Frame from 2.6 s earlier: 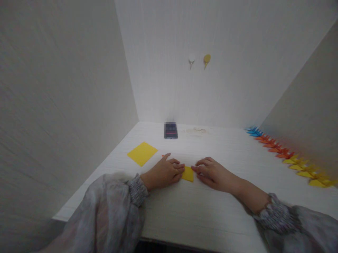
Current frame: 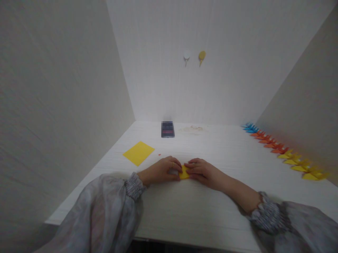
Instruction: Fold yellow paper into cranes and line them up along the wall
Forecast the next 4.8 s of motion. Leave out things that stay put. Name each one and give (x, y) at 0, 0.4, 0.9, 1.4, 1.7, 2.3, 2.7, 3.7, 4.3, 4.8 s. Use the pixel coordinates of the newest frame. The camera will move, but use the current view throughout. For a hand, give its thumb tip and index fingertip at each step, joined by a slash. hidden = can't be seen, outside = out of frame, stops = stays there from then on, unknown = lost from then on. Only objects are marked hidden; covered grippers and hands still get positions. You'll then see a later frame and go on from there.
left hand: (181, 179)/(184, 174) (181, 172)/(183, 173) (181, 168)/(182, 171) (184, 176)/(187, 175) (186, 179)/(186, 176) (183, 177)/(182, 178) (183, 175)/(181, 177) (180, 172)/(178, 171) stops

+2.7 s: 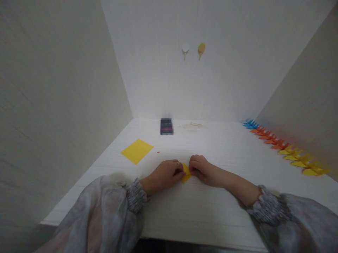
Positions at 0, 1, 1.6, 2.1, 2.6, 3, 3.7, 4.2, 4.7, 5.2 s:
left hand: (184, 174)/(182, 176) (181, 171)/(179, 170) (179, 171)/(179, 171) (178, 172)/(178, 172) (177, 172)/(186, 166) (177, 172)/(184, 168) (184, 169)/(182, 170) stops
right hand: (192, 172)/(191, 174) (191, 172)/(190, 173) (192, 172)/(191, 174) (191, 172)/(191, 175) (193, 173)/(192, 173) (191, 170)/(193, 172) (190, 174)/(190, 174) (191, 173)/(187, 172) (195, 182)/(187, 180) (196, 180)/(195, 185)

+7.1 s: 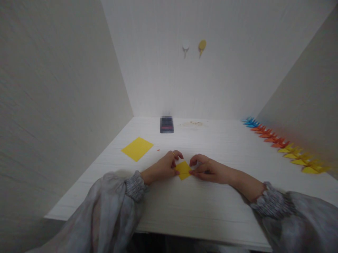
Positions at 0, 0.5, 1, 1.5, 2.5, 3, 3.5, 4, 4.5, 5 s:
folded yellow paper: (183, 170) (183, 170) (184, 171) (183, 171) (184, 170) (188, 159) (189, 160) (188, 160) (188, 161) (187, 164)
left hand: (178, 173)/(182, 160) (180, 166)/(180, 159) (180, 168)/(183, 166) (180, 167)/(183, 166) (182, 168)/(180, 161) (187, 160)/(185, 159) (187, 159)/(181, 152) (187, 160)/(181, 153) (186, 160)/(182, 156) (185, 163)/(181, 159)
right hand: (197, 177)/(190, 177) (195, 176)/(189, 176) (191, 181)/(183, 174) (192, 178)/(187, 177) (190, 171)/(190, 168) (192, 161)/(190, 163) (192, 159)/(192, 154) (192, 160)/(192, 155) (192, 160)/(194, 158) (190, 161)/(190, 161)

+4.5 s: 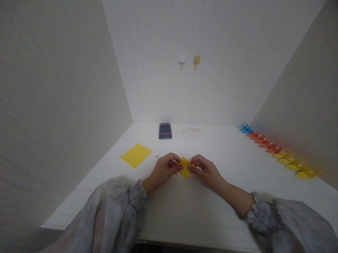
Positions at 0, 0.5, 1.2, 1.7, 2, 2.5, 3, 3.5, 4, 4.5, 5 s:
folded yellow paper: (185, 168) (184, 171) (181, 177) stops
left hand: (183, 167)/(179, 163) (182, 169)/(179, 166) (179, 172)/(183, 168) (178, 171)/(181, 172) (179, 173)/(182, 174) (178, 177)/(182, 176) (178, 178)/(182, 174) (178, 177)/(182, 173) (179, 178)/(180, 165) (179, 178)/(179, 166) (180, 177)/(180, 175)
right hand: (189, 167)/(191, 165) (188, 168)/(188, 168) (188, 174)/(185, 174) (187, 174)/(183, 175) (186, 175)/(182, 176) (187, 177)/(183, 177) (189, 180)/(178, 175) stops

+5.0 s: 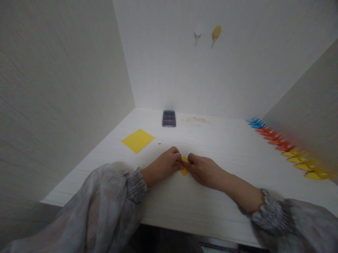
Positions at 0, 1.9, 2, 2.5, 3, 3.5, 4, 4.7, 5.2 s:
right hand: (190, 169)/(181, 165) (194, 165)/(190, 165) (193, 165)/(191, 167) (196, 166)/(196, 169) (198, 167)/(189, 163) (201, 171)/(189, 168) (202, 171)/(193, 171) (199, 171)/(187, 166) (197, 172)/(188, 168)

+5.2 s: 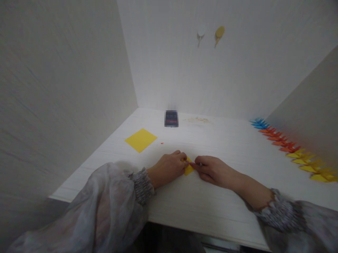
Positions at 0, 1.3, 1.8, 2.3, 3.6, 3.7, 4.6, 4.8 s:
left hand: (187, 168)/(188, 166) (189, 165)/(186, 166) (189, 167)/(192, 167) (188, 166)/(189, 166) (186, 163)/(188, 157) (186, 164)/(187, 159) (185, 165)/(186, 163) (185, 165)/(186, 165)
right hand: (199, 173)/(190, 168) (197, 173)/(194, 171) (198, 175)/(190, 170) (199, 172)/(196, 174) (193, 162)/(189, 161) (194, 162)/(189, 162) (194, 164)/(193, 165) (194, 165)/(192, 167)

